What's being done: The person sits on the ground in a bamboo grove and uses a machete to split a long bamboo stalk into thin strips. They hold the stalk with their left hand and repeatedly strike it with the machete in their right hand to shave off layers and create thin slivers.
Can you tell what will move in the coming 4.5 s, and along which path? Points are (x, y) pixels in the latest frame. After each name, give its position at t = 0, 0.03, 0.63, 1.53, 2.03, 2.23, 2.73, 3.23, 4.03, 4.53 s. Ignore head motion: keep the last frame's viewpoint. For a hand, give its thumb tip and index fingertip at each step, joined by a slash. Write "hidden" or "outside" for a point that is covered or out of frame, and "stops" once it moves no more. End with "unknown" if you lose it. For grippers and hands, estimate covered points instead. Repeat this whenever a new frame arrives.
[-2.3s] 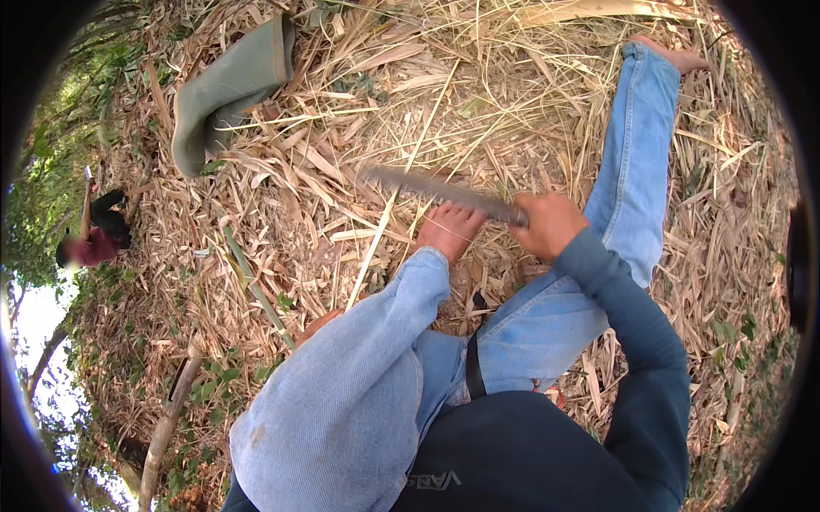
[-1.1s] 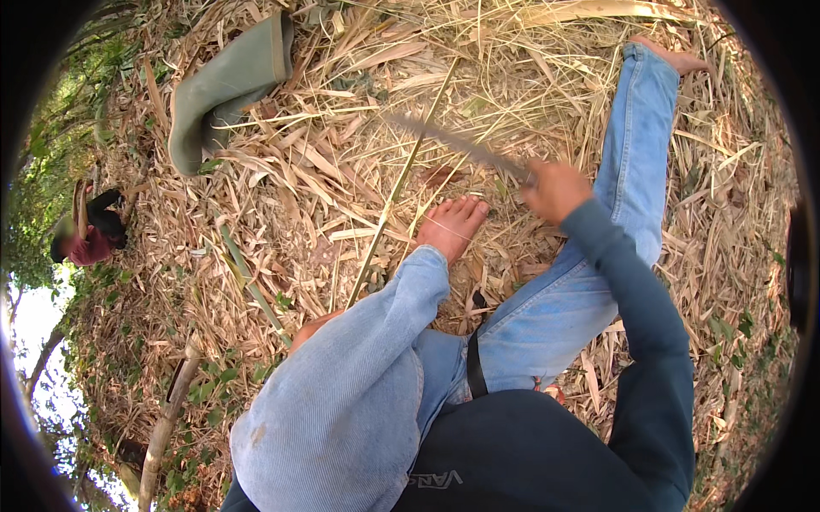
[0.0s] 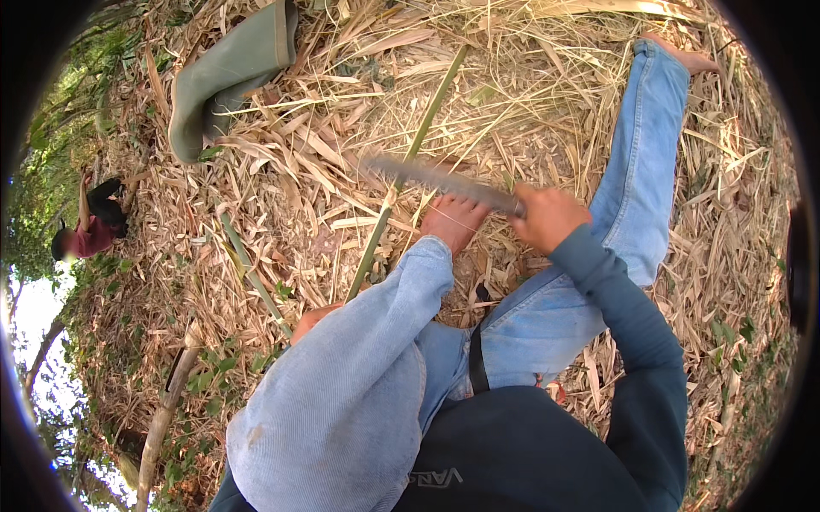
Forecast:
machete with wooden handle: (459, 187) (468, 170) (495, 133) (444, 255) (499, 100) (455, 238) (479, 164) (487, 143) (482, 127) (471, 163)
right hand: (518, 228)/(526, 212) (523, 216)/(532, 201) (538, 173)/(543, 158) (518, 242)/(523, 227) (544, 151)/(552, 144) (521, 229)/(525, 214) (526, 214)/(536, 201) (539, 168)/(549, 159) (527, 185)/(536, 173) (529, 199)/(536, 186)

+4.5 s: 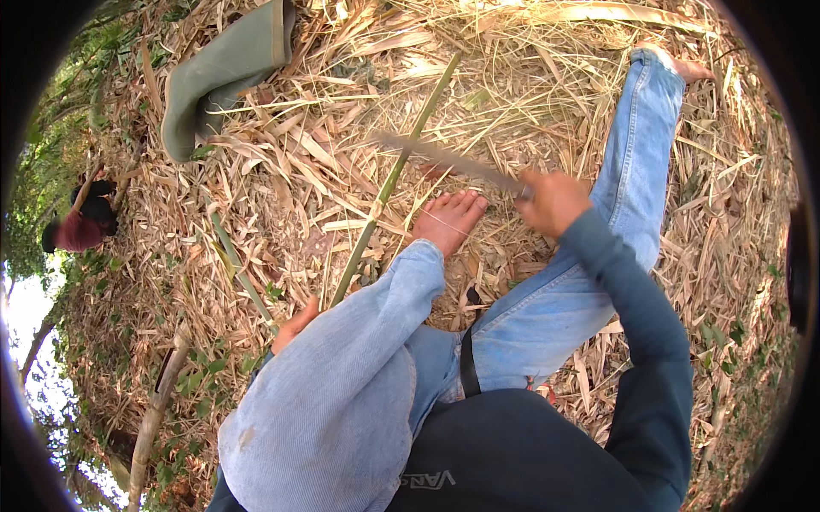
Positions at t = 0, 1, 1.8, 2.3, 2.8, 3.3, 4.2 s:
machete with wooden handle: (463, 164) (454, 172) (450, 188) (504, 92) (431, 232) (446, 176) (447, 162)
right hand: (520, 201)/(528, 188) (524, 185)/(529, 173) (515, 202)/(519, 190) (540, 145)/(545, 139) (494, 252)/(503, 236) (507, 202)/(513, 188) (497, 215)/(502, 196)

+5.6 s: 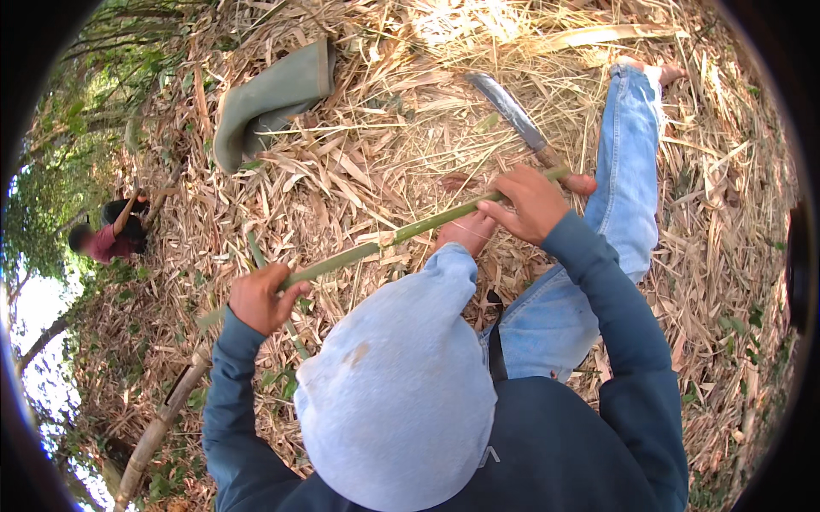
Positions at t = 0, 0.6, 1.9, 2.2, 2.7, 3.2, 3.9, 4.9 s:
machete with wooden handle: (528, 132) (528, 132) (509, 124) (457, 199) (440, 244) (464, 178) (435, 262) (500, 113)
split bamboo strip, green outside and pale inside: (386, 239) (484, 119) (420, 119) (414, 159) (414, 187) (413, 209) (407, 213) (402, 218)
left hand: (308, 284)/(281, 290) (468, 199)/(474, 197) (422, 183)/(435, 185) (400, 241)/(414, 251) (376, 290)/(379, 310) (368, 318)/(371, 334) (363, 326)/(369, 330) (380, 319)/(390, 309)
right hand: (485, 205)/(495, 191) (496, 170)/(487, 182) (539, 181)/(554, 167) (506, 255)/(515, 235) (507, 239)/(511, 223) (524, 209)/(529, 195) (506, 267)/(508, 251) (541, 159)/(548, 157)

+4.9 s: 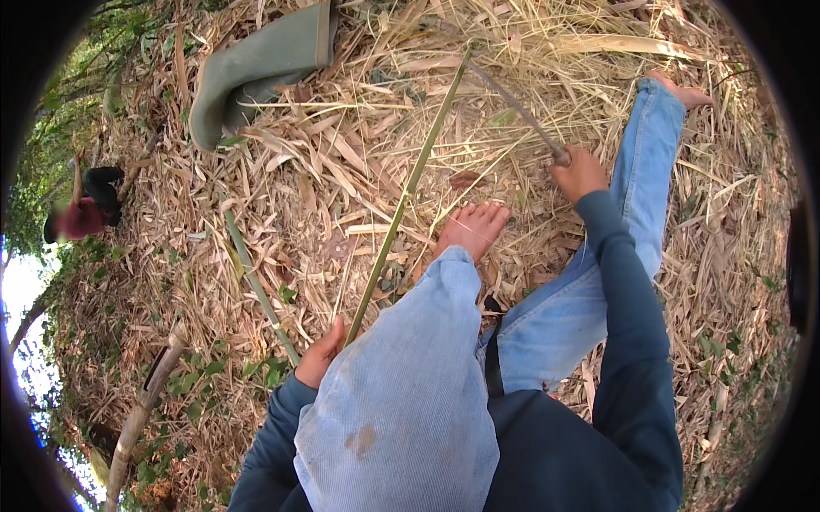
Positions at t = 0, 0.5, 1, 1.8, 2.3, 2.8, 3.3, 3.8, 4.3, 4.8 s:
machete with wooden handle: (521, 110) (469, 188) (512, 98) (452, 232) (448, 227) (480, 131) (498, 99) (439, 238) (473, 154) (478, 117)
left hand: (372, 323)/(382, 311) (491, 225)/(500, 210) (490, 226)/(501, 210) (503, 244)/(507, 209) (493, 234)/(504, 209) (492, 229)/(502, 210) (488, 227)/(500, 210) (498, 236)/(505, 209) (493, 228)/(499, 213) (489, 226)/(500, 209)
right hand: (555, 163)/(561, 161) (532, 221)/(538, 209) (545, 137)/(550, 134) (514, 258)/(517, 238) (514, 234)/(519, 220) (529, 173)/(537, 166) (533, 144)/(542, 140) (502, 261)/(505, 239) (517, 202)/(522, 186) (526, 157)/(533, 148)

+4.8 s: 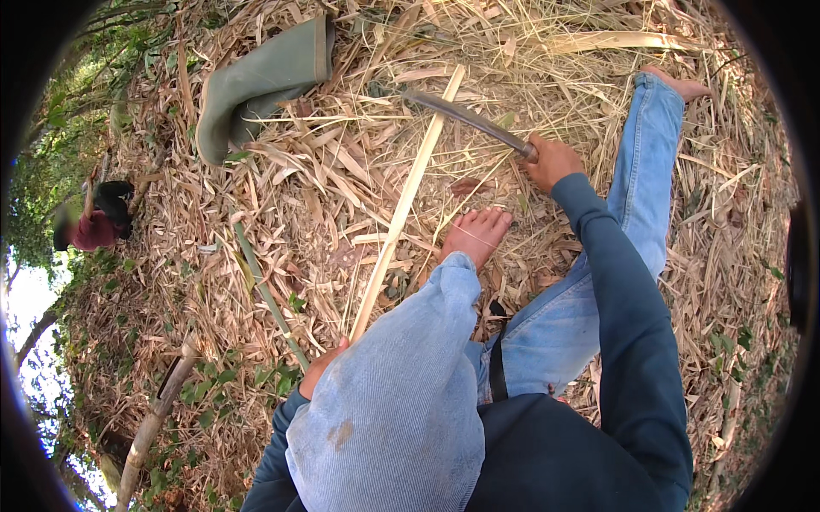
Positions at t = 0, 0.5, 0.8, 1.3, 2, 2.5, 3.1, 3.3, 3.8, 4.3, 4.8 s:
machete with wooden handle: (479, 123) (462, 199) (472, 157) (493, 118) (444, 253) (458, 210) (493, 139) (499, 118) (481, 161) (478, 152) (518, 141)
left hand: (495, 231)/(505, 214) (498, 234)/(506, 216) (493, 234)/(503, 216) (493, 231)/(504, 214) (499, 236)/(500, 210) (507, 240)/(508, 210) (498, 231)/(509, 213) (496, 233)/(507, 215) (498, 235)/(507, 214) (498, 233)/(509, 215) (395, 288)/(400, 264)
right hand: (529, 161)/(535, 151) (518, 222)/(523, 205) (527, 183)/(531, 171) (535, 149)/(539, 143) (508, 264)/(509, 241) (509, 242)/(514, 225) (535, 178)/(543, 173) (539, 158)/(544, 154) (527, 206)/(533, 194) (533, 175)/(537, 167) (536, 197)/(546, 193)

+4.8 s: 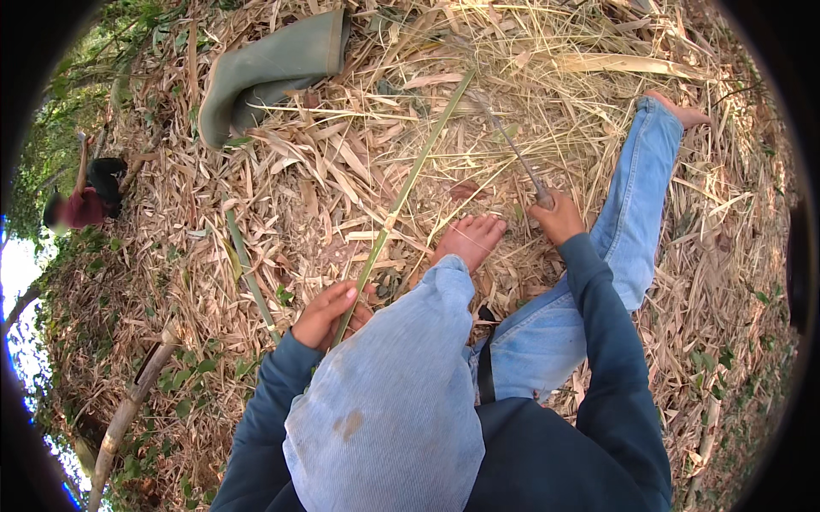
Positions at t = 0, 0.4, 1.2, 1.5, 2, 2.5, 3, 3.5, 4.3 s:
machete with wooden handle: (516, 152) (438, 264) (480, 182) (498, 148) (508, 139) (501, 150) stops
split bamboo strip, green outside and pale inside: (391, 221) (402, 219) (407, 219) (408, 221) (411, 224) (408, 238) (416, 233) stops
left hand: (386, 288)/(392, 265) (378, 292)/(380, 267) (376, 302)/(373, 274) (449, 262)/(459, 236) (439, 262)/(446, 237) (393, 305)/(390, 276) (392, 292)/(396, 281) (397, 288)/(411, 290) (399, 289)/(414, 287)
right hand: (529, 208)/(539, 205) (501, 283)/(510, 266) (527, 232)/(533, 221) (533, 203)/(538, 194) (537, 183)/(546, 179) (525, 202)/(534, 197) stops

